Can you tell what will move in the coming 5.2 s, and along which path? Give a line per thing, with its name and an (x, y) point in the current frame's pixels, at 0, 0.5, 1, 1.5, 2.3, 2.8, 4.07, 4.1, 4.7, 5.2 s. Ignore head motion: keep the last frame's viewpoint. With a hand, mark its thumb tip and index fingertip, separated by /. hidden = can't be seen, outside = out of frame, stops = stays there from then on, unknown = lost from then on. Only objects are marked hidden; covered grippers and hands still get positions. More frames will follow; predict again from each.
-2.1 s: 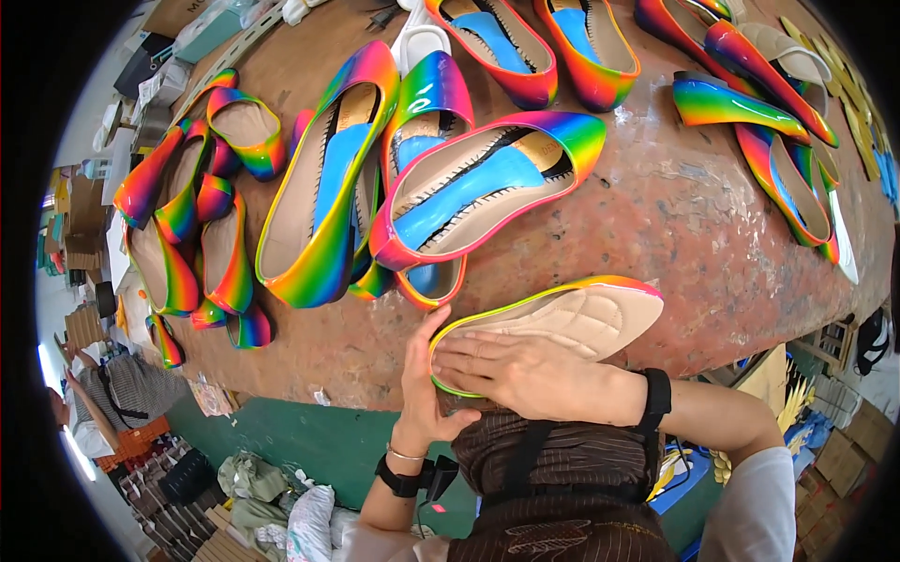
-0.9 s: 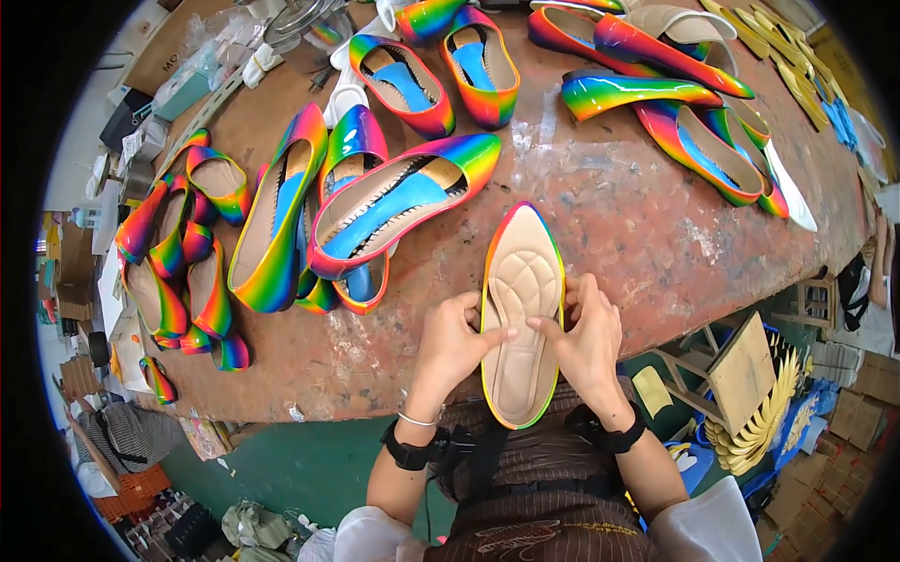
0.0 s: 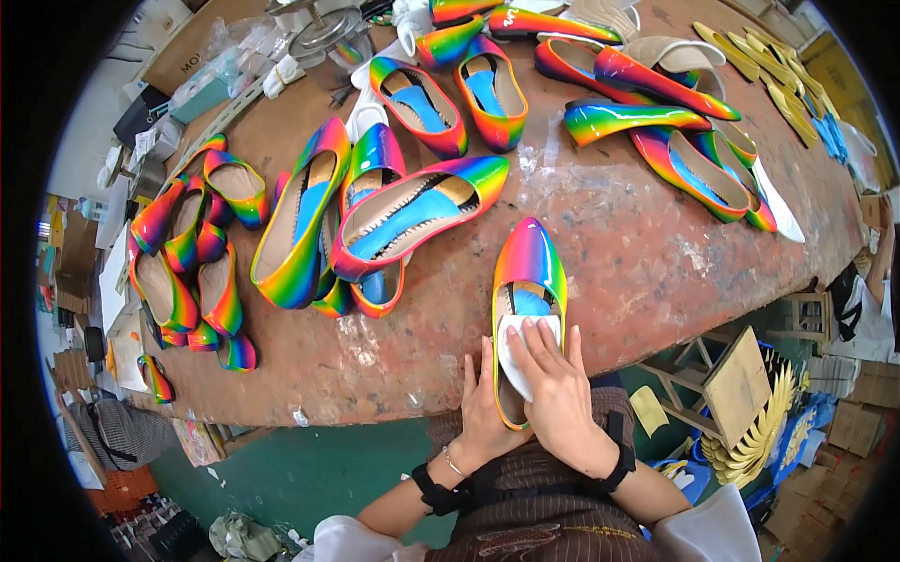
rainbow flat shoe: (529, 309) (538, 308) (534, 311) (482, 296) (166, 231) (220, 204) stops
beige quilted insole: (520, 357) (527, 353) (520, 355) (482, 334) (176, 221) (218, 193) stops
rainbow flat shoe: (633, 119) (633, 119) (633, 119) (633, 119) (633, 119) (631, 134) (466, 332) (464, 333) (458, 329) (465, 330)
beige quilted insole: (778, 201) (778, 201) (778, 201) (778, 201) (762, 204) (811, 216) (510, 329) (510, 330) (495, 333) (490, 341)
left hand: (548, 411)/(498, 349) (555, 408)/(492, 351) (548, 406)/(490, 349) (532, 382)/(474, 328) (394, 138)/(335, 99) (585, 150)/(603, 136) (458, 417)/(353, 360) (458, 417)/(352, 361) (461, 420)/(347, 370) (460, 425)/(347, 375)
right hand: (531, 375)/(518, 330) (528, 313)/(537, 266) (513, 318)/(525, 278) (497, 282)/(503, 273) (754, 205)/(764, 194) (796, 228)/(792, 231) (472, 387)/(449, 372) (473, 388)/(450, 374) (463, 403)/(441, 385) (450, 396)/(431, 382)

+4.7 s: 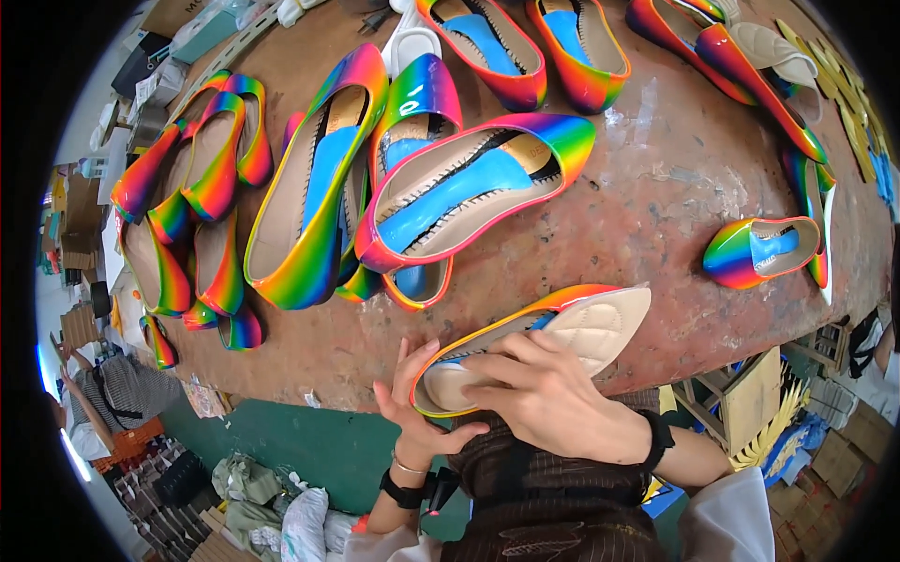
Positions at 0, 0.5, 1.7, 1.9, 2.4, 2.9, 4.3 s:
rainbow flat shoe: (509, 337) (513, 334) (592, 344) (571, 341) (573, 352) (605, 382) (601, 347)
beige quilted insole: (551, 344) (538, 344) (593, 341) (571, 336) (577, 355) (597, 443) (576, 385)
left hand: (495, 426)/(370, 377) (493, 432)/(370, 384) (575, 354)/(533, 304) (566, 327)/(534, 288) (570, 307)/(542, 285) (549, 292)/(585, 242) (592, 393)/(529, 330)
right hand: (502, 416)/(480, 395) (485, 400)/(466, 383) (573, 362)/(628, 307) (551, 343)/(621, 283) (594, 294)/(629, 233) (587, 396)/(577, 376) (561, 294)/(563, 251)

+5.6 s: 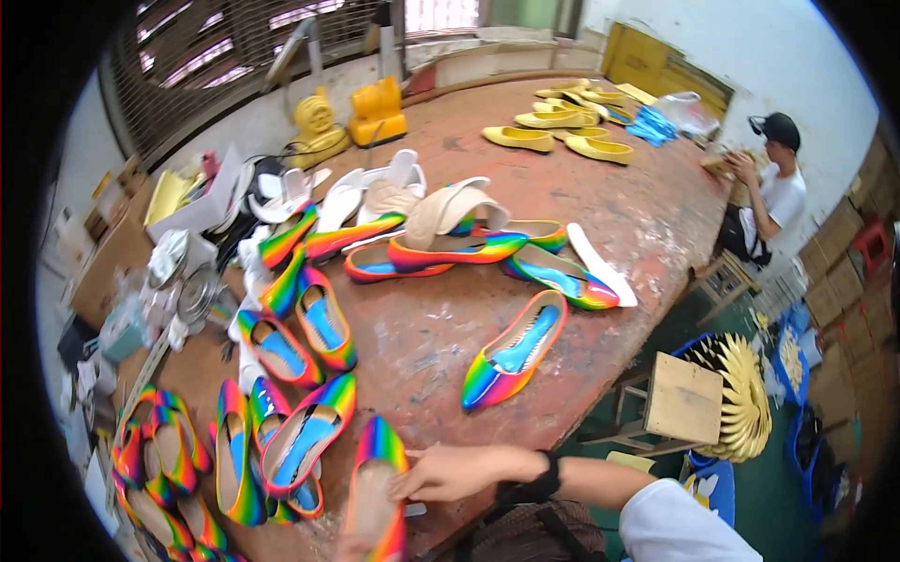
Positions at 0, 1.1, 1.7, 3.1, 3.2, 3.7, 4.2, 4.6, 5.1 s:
rainbow flat shoe: (375, 499) (130, 498) stops
beige quilted insole: (371, 506) (124, 498) stops
rainbow flat shoe: (391, 263) (391, 263) (391, 260) (373, 515) (372, 515) (369, 513) (359, 504) (378, 495) (394, 487)
beige quilted insole: (600, 266) (643, 318) (503, 374) (394, 510) (391, 510) (384, 511) (356, 500) (373, 502) (385, 502)
rainbow flat shoe: (454, 251) (455, 260) (465, 334) stops
left hand: (429, 527)/(390, 488) (409, 286)/(410, 264) (361, 285)/(359, 280) outside outside outside/(335, 540) (392, 561)/(357, 549) (445, 544)/(417, 522) (472, 544)/(449, 532)
right hand: (424, 492)/(407, 491) (651, 314)/(652, 290) (514, 397)/(510, 363) (395, 561)/(369, 552) (395, 558)/(368, 550) outside (396, 531)/(373, 521) (388, 500)/(379, 470) (406, 493)/(378, 473)

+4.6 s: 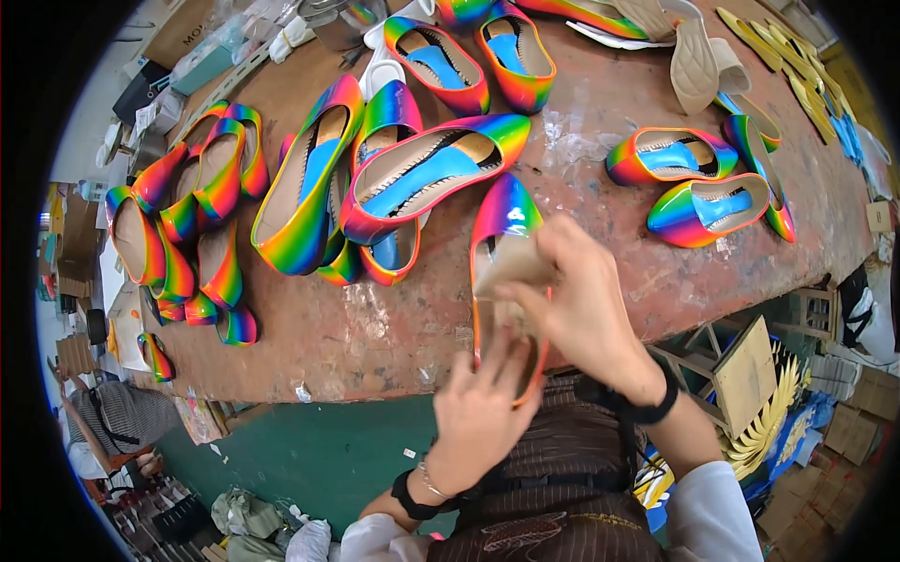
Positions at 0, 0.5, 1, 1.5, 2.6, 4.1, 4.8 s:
rainbow flat shoe: (508, 281) (515, 281) (523, 277) (525, 272) (125, 246) (178, 197) (178, 197)
beige quilted insole: (509, 288) (507, 297) (514, 292) (512, 313) hidden (162, 192) (162, 192)
rainbow flat shoe with pink trim: (433, 177) (433, 177) (433, 177) (433, 177) (433, 177) (486, 337) (482, 322)
beige quilted insole: (695, 62) (695, 62) (695, 62) (695, 62) (685, 66) (580, 268) (537, 313)
left hand: (530, 381)/(518, 339) (547, 393)/(533, 366) (549, 402)/(537, 359) (558, 392)/(544, 372) (136, 310)/(114, 291) (468, 388)/(366, 338) (473, 387)/(360, 347)
right hand: (514, 294)/(523, 249) (522, 295)/(502, 255) (536, 332)/(534, 278) (521, 298)/(510, 239) (688, 53)/(699, 63) (582, 303)/(566, 220) (483, 368)/(467, 344)

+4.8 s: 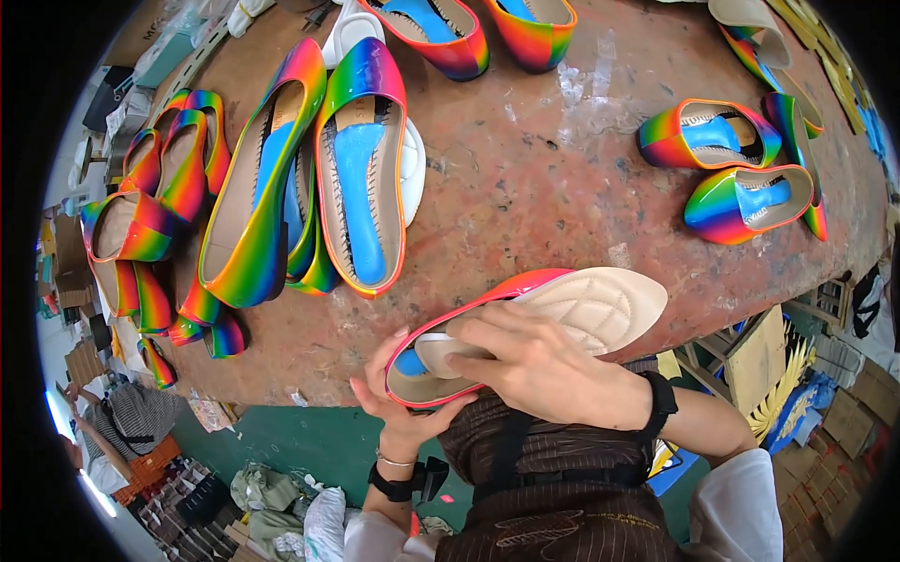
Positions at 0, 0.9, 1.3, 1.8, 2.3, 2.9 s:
rainbow flat shoe with pink trim: (485, 330) (484, 334) (501, 320) (499, 318) (497, 322) (540, 284)
beige quilted insole: (548, 320) (558, 330) (522, 328) (518, 329) (512, 327) (555, 304)
left hand: (477, 392)/(347, 375) (467, 390)/(344, 376) (472, 383)/(350, 374) (475, 388)/(351, 374) (414, 376)/(413, 351) (550, 410)/(554, 351)
right hand: (487, 387)/(468, 362) (547, 389)/(540, 363) (460, 386)/(444, 376) (463, 384)/(450, 369) (469, 383)/(447, 366) (569, 239)/(588, 210)

